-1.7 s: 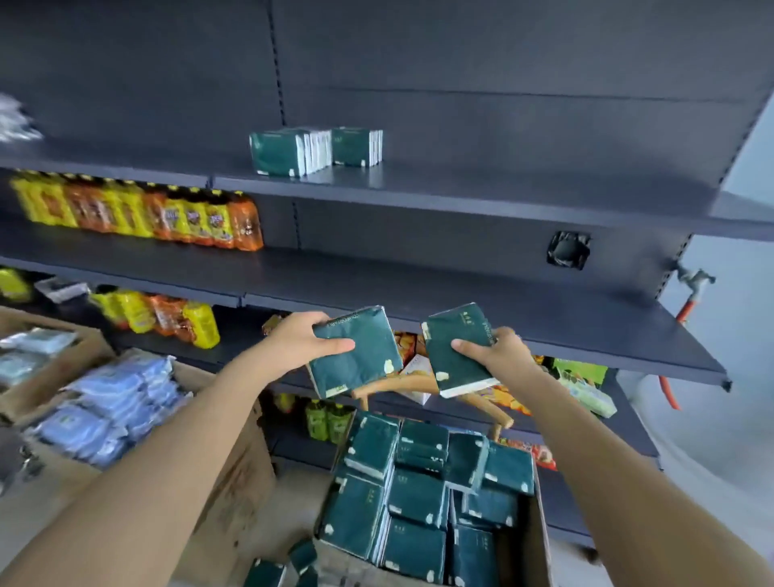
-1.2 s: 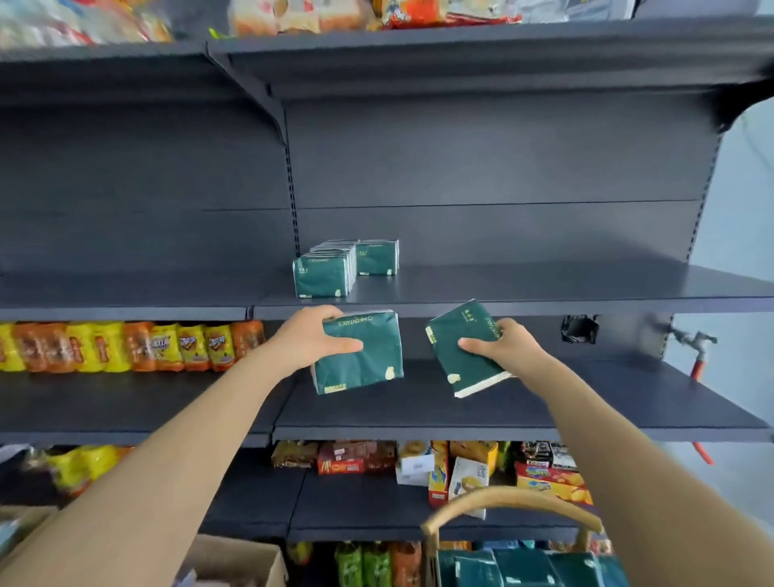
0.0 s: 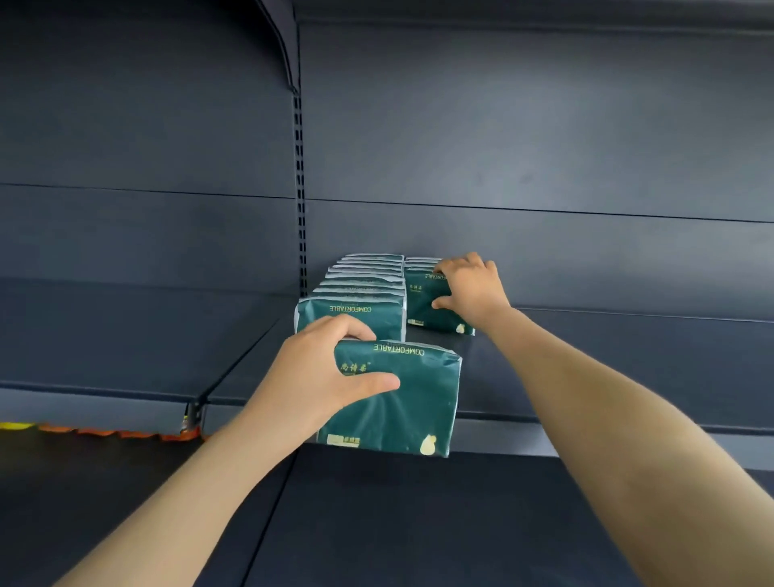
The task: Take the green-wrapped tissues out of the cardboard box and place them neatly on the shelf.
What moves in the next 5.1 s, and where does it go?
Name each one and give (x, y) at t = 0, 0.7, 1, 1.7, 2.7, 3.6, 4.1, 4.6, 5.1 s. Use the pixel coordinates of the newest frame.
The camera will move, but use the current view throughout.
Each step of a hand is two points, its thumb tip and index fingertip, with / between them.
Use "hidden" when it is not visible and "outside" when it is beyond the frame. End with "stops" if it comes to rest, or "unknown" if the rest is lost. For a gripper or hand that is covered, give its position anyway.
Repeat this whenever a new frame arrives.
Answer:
green tissue pack: (389, 397) (408, 401) (436, 389) (484, 298) (442, 307) (438, 301) stops
left hand: (398, 379)/(382, 339) (415, 380)/(397, 341) (438, 367)/(417, 324) (426, 319)/(402, 275) (411, 332)/(378, 302) (587, 431)/(502, 368) unknown
right hand: (432, 298)/(437, 267) (453, 269)/(458, 263) (489, 353)/(475, 331) (496, 289)/(514, 262) (452, 306)/(473, 299) outside outside unknown

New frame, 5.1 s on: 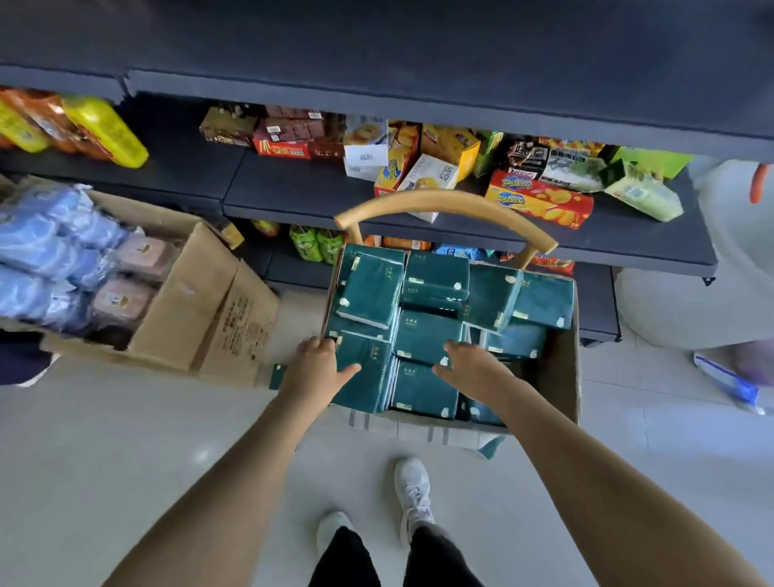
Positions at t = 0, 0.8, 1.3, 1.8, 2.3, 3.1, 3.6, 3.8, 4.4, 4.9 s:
green tissue pack: (360, 370) (327, 333) (285, 284) (223, 201) outside outside outside outside outside outside
green tissue pack: (369, 288) (369, 288) (374, 294) (379, 230) outside outside outside outside outside hidden
left hand: (357, 359)/(329, 340) (322, 338)/(317, 326) (276, 294)/(279, 298) (195, 208)/(200, 202) outside outside outside outside outside outside
right hand: (434, 363)/(448, 345) (399, 301)/(418, 314) (366, 308)/(385, 320) (379, 240)/(402, 235) outside outside outside outside outside outside

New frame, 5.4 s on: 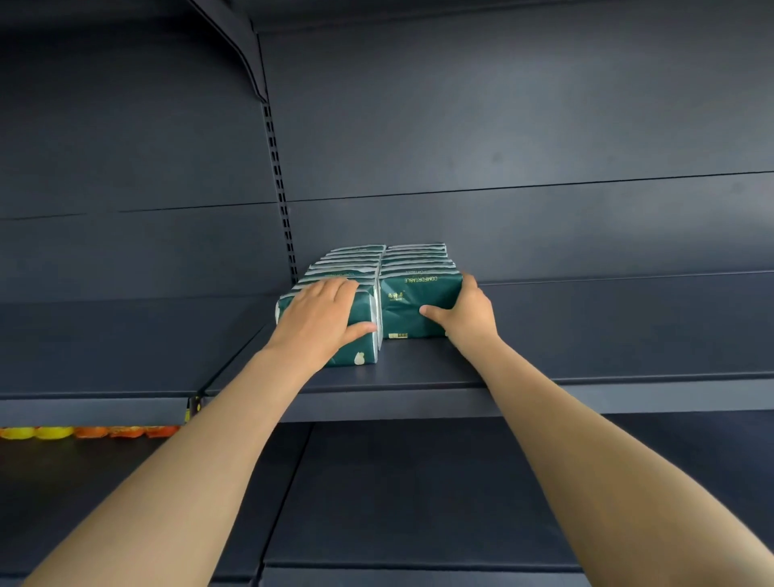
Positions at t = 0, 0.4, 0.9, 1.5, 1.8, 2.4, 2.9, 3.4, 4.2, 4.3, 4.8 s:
left hand: (378, 321)/(356, 275) (379, 321)/(355, 282) (394, 349)/(368, 318) outside outside outside outside outside outside outside outside
right hand: (422, 306)/(449, 283) (418, 309)/(450, 291) (497, 324)/(517, 299) outside outside outside outside outside outside outside outside

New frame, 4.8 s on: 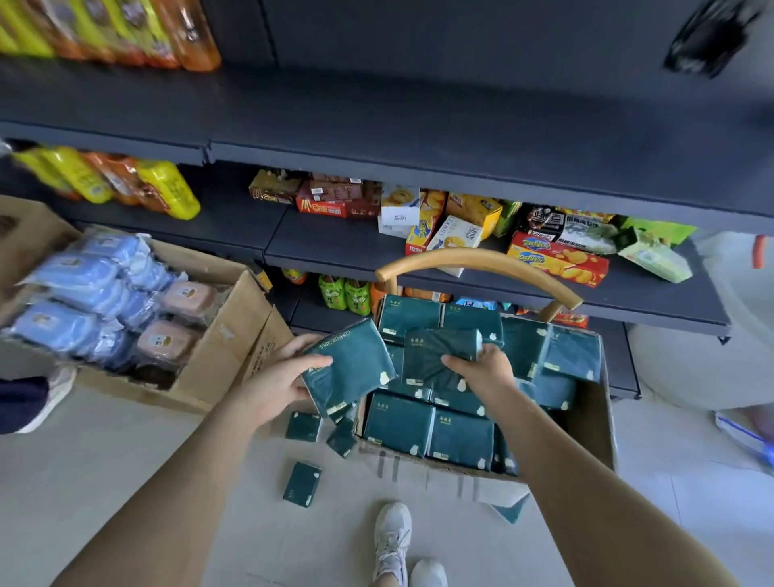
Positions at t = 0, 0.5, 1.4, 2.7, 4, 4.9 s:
green tissue pack: (348, 367) (262, 242) outside outside outside outside
green tissue pack: (440, 358) (439, 203) outside outside hidden hidden
left hand: (332, 365)/(333, 345) (245, 217)/(230, 182) outside outside outside outside
right hand: (442, 357)/(468, 361) (442, 195)/(471, 200) outside outside outside outside

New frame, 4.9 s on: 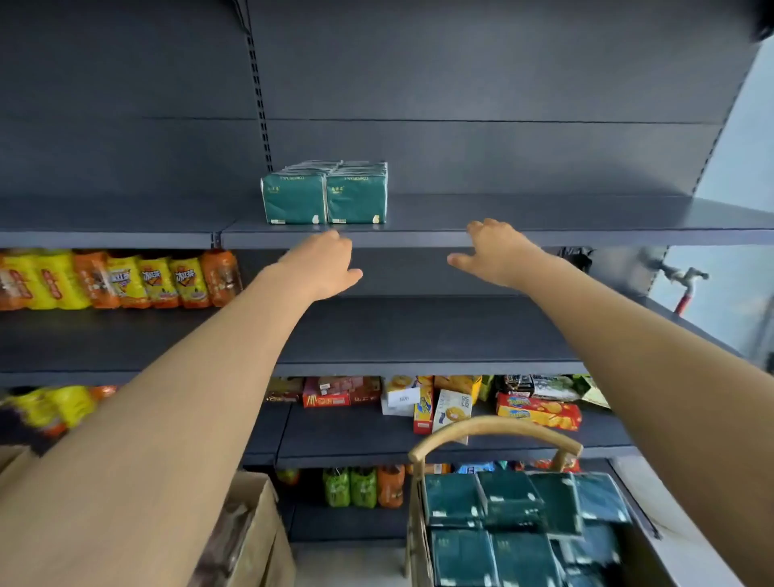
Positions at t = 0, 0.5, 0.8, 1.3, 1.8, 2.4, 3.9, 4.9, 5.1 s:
green tissue pack: (556, 502) (556, 502) (556, 502) (556, 502) (565, 507) (579, 516) (451, 281) (423, 166) (413, 174)
green tissue pack: (509, 493) (509, 493) (509, 493) (509, 493) (509, 493) (515, 509) (310, 306) (366, 135) (368, 136)
left hand: (360, 266)/(342, 249) (452, 368)/(433, 348) (485, 440)/(467, 431) (495, 493)/(481, 487) (493, 489)/(475, 479) (508, 519)/(486, 488) (294, 291)/(278, 278) (356, 121)/(341, 115) (358, 122)/(345, 117)
right hand: (448, 255)/(472, 236) (538, 377)/(548, 351) (558, 445)/(562, 426) (562, 498)/(562, 473) (567, 511)/(574, 488) (586, 517)/(601, 507) (467, 288)/(477, 317) (430, 176)/(443, 175) (420, 181)/(434, 179)

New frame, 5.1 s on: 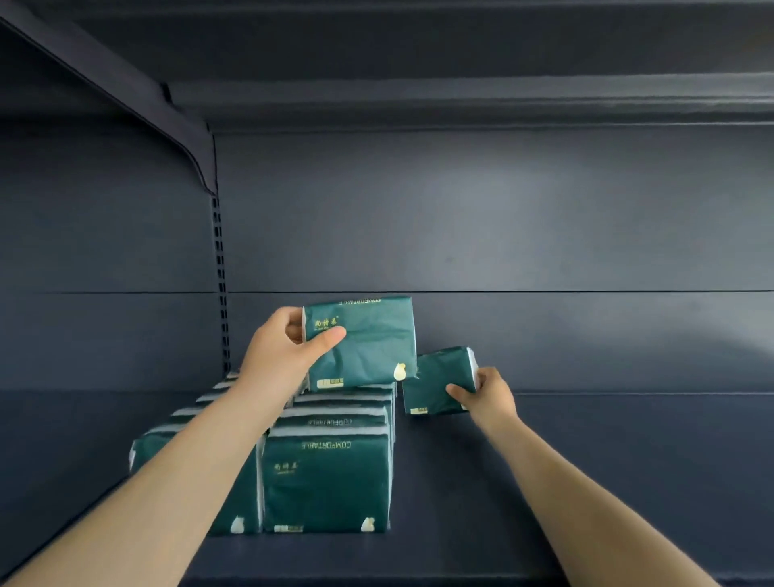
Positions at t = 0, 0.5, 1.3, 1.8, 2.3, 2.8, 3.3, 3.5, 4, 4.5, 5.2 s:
green tissue pack: (439, 381) (428, 371) (413, 396) (413, 396) (413, 396) hidden hidden hidden hidden hidden hidden
green tissue pack: (359, 343) (345, 336) (403, 340) (453, 371) (446, 381) (435, 379) (432, 382) (432, 388) (432, 388) (432, 388) hidden
left hand: (340, 324)/(320, 313) (329, 321)/(310, 318) (387, 323)/(366, 314) (396, 368)/(382, 351) (397, 439)/(347, 426) (399, 441)/(350, 420) (396, 434)/(348, 424) (397, 448)/(343, 431) (356, 550)/(320, 490) unknown
right hand: (448, 385)/(470, 378) (435, 377)/(454, 377) (467, 328)/(455, 336) (464, 353)/(483, 343) (455, 365)/(474, 359) (442, 369)/(464, 367) (444, 380)/(464, 390) (462, 385)/(486, 379) (610, 546)/(629, 463) unknown

